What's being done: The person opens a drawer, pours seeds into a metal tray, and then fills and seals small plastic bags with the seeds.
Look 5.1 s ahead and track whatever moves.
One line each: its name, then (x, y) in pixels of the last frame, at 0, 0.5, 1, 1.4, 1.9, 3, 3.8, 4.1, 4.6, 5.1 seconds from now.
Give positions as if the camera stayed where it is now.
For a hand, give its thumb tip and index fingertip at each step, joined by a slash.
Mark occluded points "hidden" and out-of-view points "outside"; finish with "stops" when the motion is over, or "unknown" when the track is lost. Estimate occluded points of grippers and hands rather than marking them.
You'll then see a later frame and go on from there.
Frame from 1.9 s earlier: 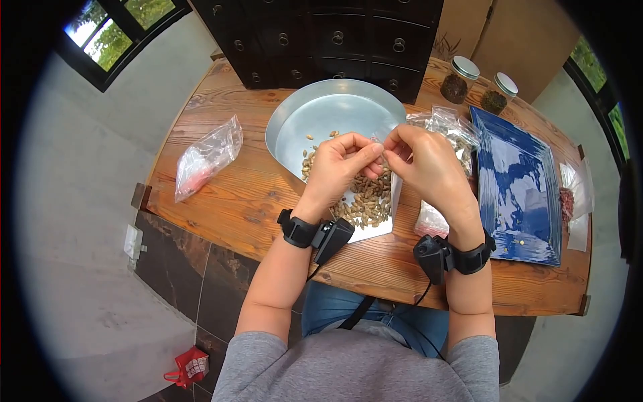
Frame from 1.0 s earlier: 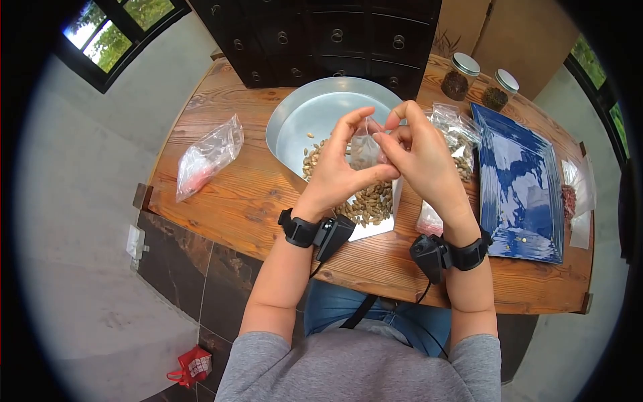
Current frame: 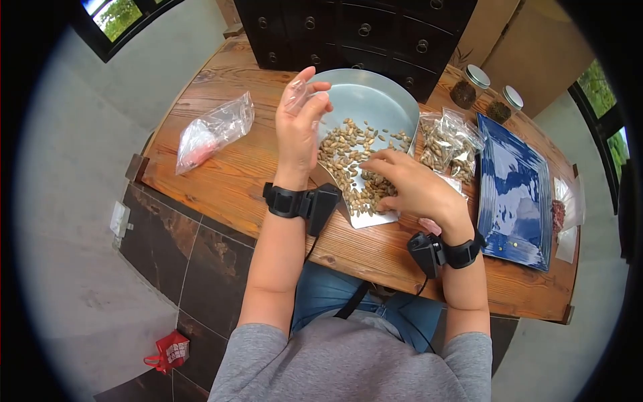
small clear zip bag: (295, 97) (300, 109) (301, 113) (318, 116) (320, 114) (339, 121) (359, 137) (355, 129) (326, 117) (344, 123)
left hand: (322, 93)/(314, 69) (328, 98)/(319, 86) (330, 100)/(320, 91) (350, 107)/(340, 99) (347, 107)/(338, 103) (361, 120)/(354, 112) (385, 146)/(386, 125) (381, 142)/(377, 125) (357, 114)/(347, 104) (373, 130)/(365, 119)
right hand: (384, 203)/(368, 166) (365, 175)/(358, 165) (352, 190)/(344, 176) (377, 181)/(364, 155) (378, 235)/(374, 228) (379, 138)/(377, 134) (367, 136)/(358, 123) (372, 115)/(365, 102) (372, 163)/(363, 145) (379, 121)/(378, 117)

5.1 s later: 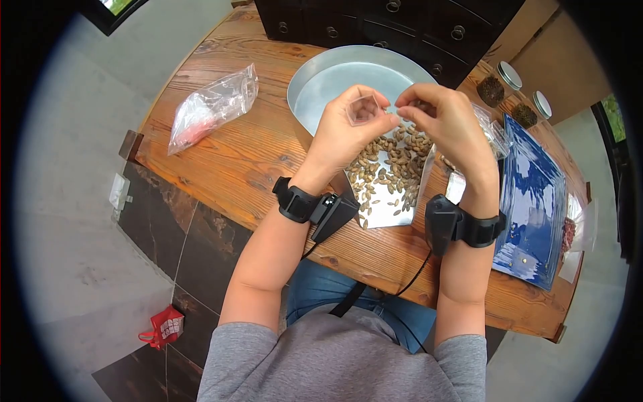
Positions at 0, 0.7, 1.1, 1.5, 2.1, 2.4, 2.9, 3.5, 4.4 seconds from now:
small clear zip bag: (363, 110) (380, 128) (343, 99) (336, 98) (371, 123) (372, 122) (326, 93) (361, 110) (361, 111)
left hand: (397, 121)/(388, 107) (408, 151)/(408, 132) (380, 98)/(369, 93) (374, 95)/(362, 89) (404, 138)/(399, 116) (404, 136)/(402, 110) (354, 80)/(359, 80) (395, 116)/(386, 103) (397, 115)/(386, 110)
right hand: (405, 112)/(404, 106) (393, 125)/(385, 114) (402, 130)/(396, 104) (377, 151)/(373, 139) (394, 116)/(390, 106) (393, 115)/(384, 99) (377, 168)/(365, 132) (403, 113)/(401, 104) (406, 123)/(402, 105)

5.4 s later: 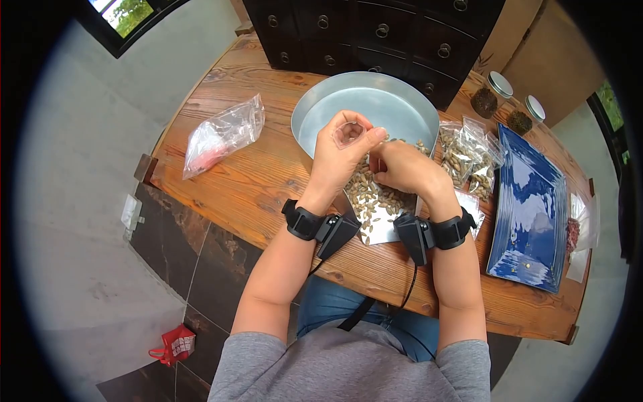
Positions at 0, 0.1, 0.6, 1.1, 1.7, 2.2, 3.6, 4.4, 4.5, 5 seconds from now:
small clear zip bag: (349, 134) (349, 134) (365, 144) (351, 133) (326, 127) (360, 139) (378, 150) (386, 135) (385, 140) (382, 149)
left hand: (382, 133)/(371, 129) (382, 133)/(371, 129) (395, 153)/(391, 138) (383, 135)/(378, 121) (358, 115)/(348, 109) (387, 144)/(379, 131) (377, 129)/(380, 120) (375, 125)/(382, 127) (377, 124)/(385, 126) (383, 131)/(384, 128)
right hand: (381, 176)/(379, 168) (380, 172)/(379, 165) (381, 133)/(375, 123) (387, 119)/(386, 106) (370, 174)/(364, 167) (392, 124)/(394, 118) (407, 131)/(406, 129) (413, 122)/(416, 125) (410, 125)/(411, 126) (397, 131)/(399, 128)

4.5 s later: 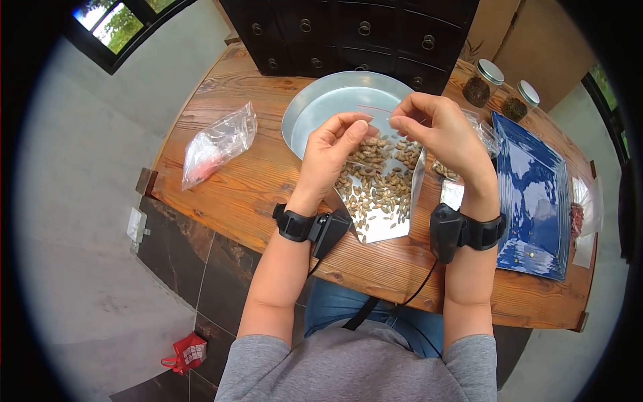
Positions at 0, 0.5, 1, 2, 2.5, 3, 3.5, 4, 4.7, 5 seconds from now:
small clear zip bag: (373, 138) (370, 148) (373, 156) (362, 149) (459, 146) (479, 153) (472, 146) stops
small clear zip bag: hidden hidden hidden hidden (455, 215) (455, 215) (455, 215) (453, 217) (471, 208) (400, 167)
left hand: (362, 123)/(371, 125) (369, 130)/(370, 126) (364, 129)/(364, 128) (340, 116)/(348, 116) (330, 110)/(343, 107) (336, 113)/(346, 110) (341, 115)/(348, 111) unknown
right hand: (396, 121)/(398, 122) (382, 128)/(385, 125) (382, 131)/(387, 133) (384, 126)/(397, 129) (487, 128)/(484, 123) (506, 136)/(501, 132) (467, 214)/(472, 199) (461, 232)/(464, 227) (480, 203)/(481, 200) (421, 182)/(421, 176)

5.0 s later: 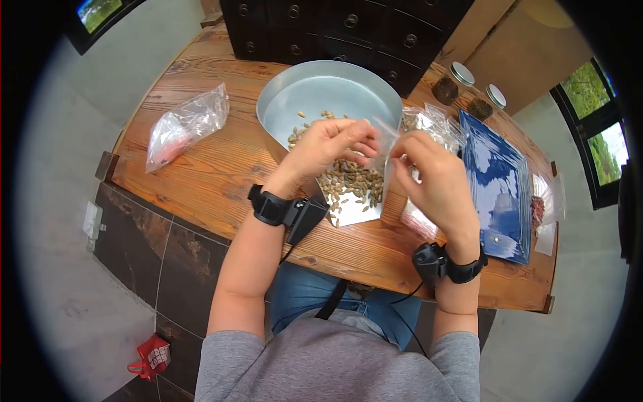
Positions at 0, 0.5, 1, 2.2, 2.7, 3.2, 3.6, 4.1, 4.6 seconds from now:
small clear zip bag: (380, 149) (368, 163) (371, 145) (365, 143) (361, 139) (362, 147) (322, 111) (291, 98) (280, 98)
left hand: (365, 123)/(377, 136) (372, 139)/(376, 143) (363, 120)/(356, 111) (358, 136)/(352, 143) (363, 130)/(361, 134) (384, 179)/(385, 129) (349, 113)/(344, 96) (310, 89)/(306, 84) (293, 84)/(293, 80)
right hand: (402, 163)/(402, 157) (391, 142)/(392, 135) (396, 140)/(393, 140) (392, 132)/(395, 130) (386, 140)/(374, 136) (373, 146)/(378, 144) (382, 139)/(384, 119) (373, 191)/(363, 167) (340, 205)/(337, 188)

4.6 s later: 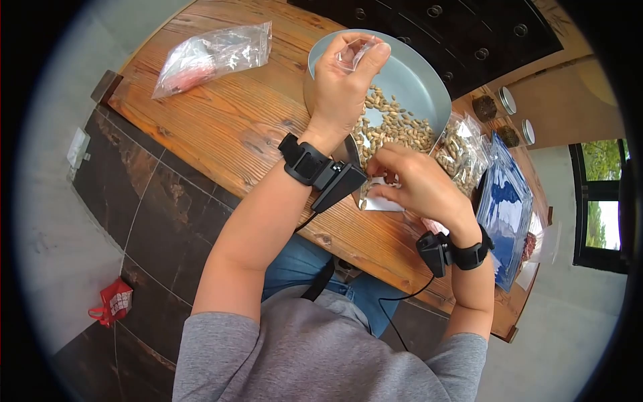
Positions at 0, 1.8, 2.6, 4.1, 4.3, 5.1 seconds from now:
small clear zip bag: (354, 54) (355, 56) (356, 57) (379, 69) (380, 75) (409, 115)
left hand: (387, 47)/(381, 42) (388, 49)/(384, 45) (390, 52)/(385, 45) (415, 79)/(404, 61) (416, 86)/(406, 68) (434, 138)/(431, 121)
right hand: (377, 190)/(380, 171) (408, 119)/(410, 112) (414, 156)/(419, 138) (390, 137)/(391, 126) (391, 137)/(392, 127) (445, 116)/(440, 103)

